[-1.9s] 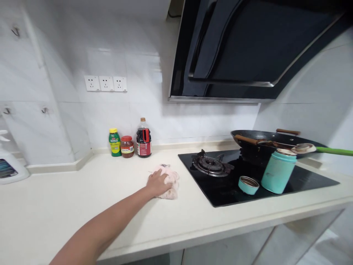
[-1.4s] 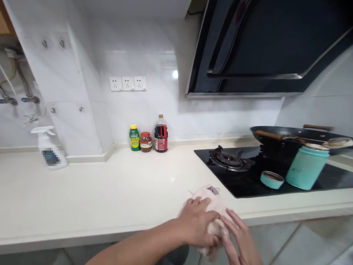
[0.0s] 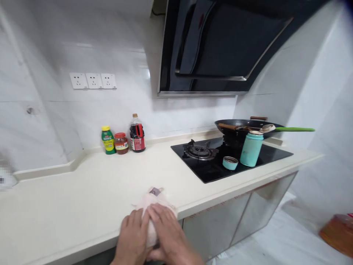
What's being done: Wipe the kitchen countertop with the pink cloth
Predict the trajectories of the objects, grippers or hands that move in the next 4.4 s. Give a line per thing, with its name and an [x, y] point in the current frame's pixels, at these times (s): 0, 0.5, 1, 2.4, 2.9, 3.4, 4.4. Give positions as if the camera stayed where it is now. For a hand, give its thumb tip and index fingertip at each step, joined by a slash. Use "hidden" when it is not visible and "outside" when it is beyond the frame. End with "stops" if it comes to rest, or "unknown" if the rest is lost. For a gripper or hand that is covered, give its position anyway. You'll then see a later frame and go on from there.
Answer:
pink cloth: [154, 210] [218, 196] [233, 190] [178, 162] [166, 160] [126, 182] [142, 195]
left hand: [144, 240]/[149, 213] [229, 229]/[217, 188] [152, 209]/[154, 197] unknown
right hand: [148, 262]/[146, 210] [218, 191]/[211, 183] [225, 185]/[226, 180] [170, 157]/[168, 154] [157, 156]/[159, 154] [119, 186]/[116, 176] [139, 207]/[141, 195]

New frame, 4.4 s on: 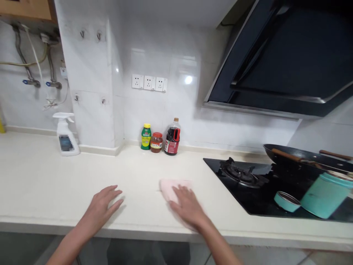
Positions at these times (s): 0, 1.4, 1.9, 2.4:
pink cloth: [178, 197] [154, 163] [114, 171] [95, 173]
left hand: [120, 201]/[121, 193] [96, 204]/[97, 189] [92, 201]/[92, 186] [96, 206]/[92, 188]
right hand: [174, 208]/[176, 197] [149, 164]/[151, 158] [108, 175]/[109, 166] [90, 172]/[92, 167]

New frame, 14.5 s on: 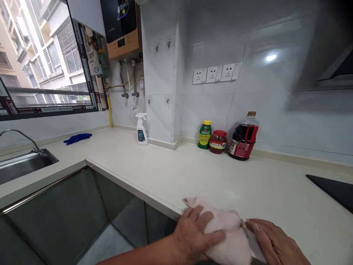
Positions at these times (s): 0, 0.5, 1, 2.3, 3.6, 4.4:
pink cloth: [221, 230] [136, 186] [179, 207] [214, 220] outside [259, 188]
left hand: [217, 254]/[222, 235] [134, 197]/[137, 184] [176, 224]/[181, 207] [186, 183]/[183, 182] [187, 192]/[183, 185] [189, 191]/[187, 184]
right hand: [256, 234]/[246, 227] [258, 236]/[247, 225] [271, 239]/[257, 227] [205, 230]/[201, 223] outside [245, 177]/[249, 170]

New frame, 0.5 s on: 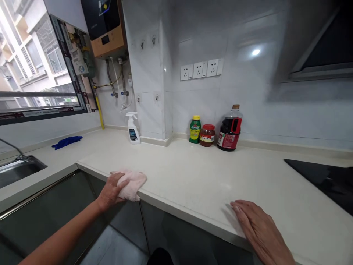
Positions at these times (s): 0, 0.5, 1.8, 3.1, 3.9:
pink cloth: [129, 184] [171, 199] [202, 207] [313, 250] [243, 175]
left hand: [128, 195]/[130, 182] [169, 216]/[173, 199] [176, 177]/[174, 176] [178, 185]/[175, 179] [179, 183]/[177, 178]
right hand: [239, 216]/[231, 209] [249, 217]/[238, 209] [195, 217]/[190, 211] outside/[316, 237] [231, 166]/[234, 160]

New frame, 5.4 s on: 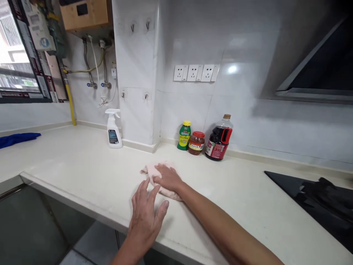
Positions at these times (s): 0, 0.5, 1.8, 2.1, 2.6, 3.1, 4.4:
pink cloth: [161, 179] [205, 238] [182, 246] [158, 248] [157, 219] [174, 220] [156, 202]
left hand: [163, 203]/[161, 187] [167, 207]/[168, 198] outside/[191, 227] [149, 229]/[149, 210] [164, 196]/[159, 192] [191, 246]/[184, 204] [172, 204]/[167, 188]
right hand: [154, 178]/[155, 167] [205, 256]/[190, 224] [192, 210]/[182, 199] [215, 213]/[202, 201] [249, 235]/[238, 226] [243, 240]/[233, 231] [242, 241]/[233, 231]

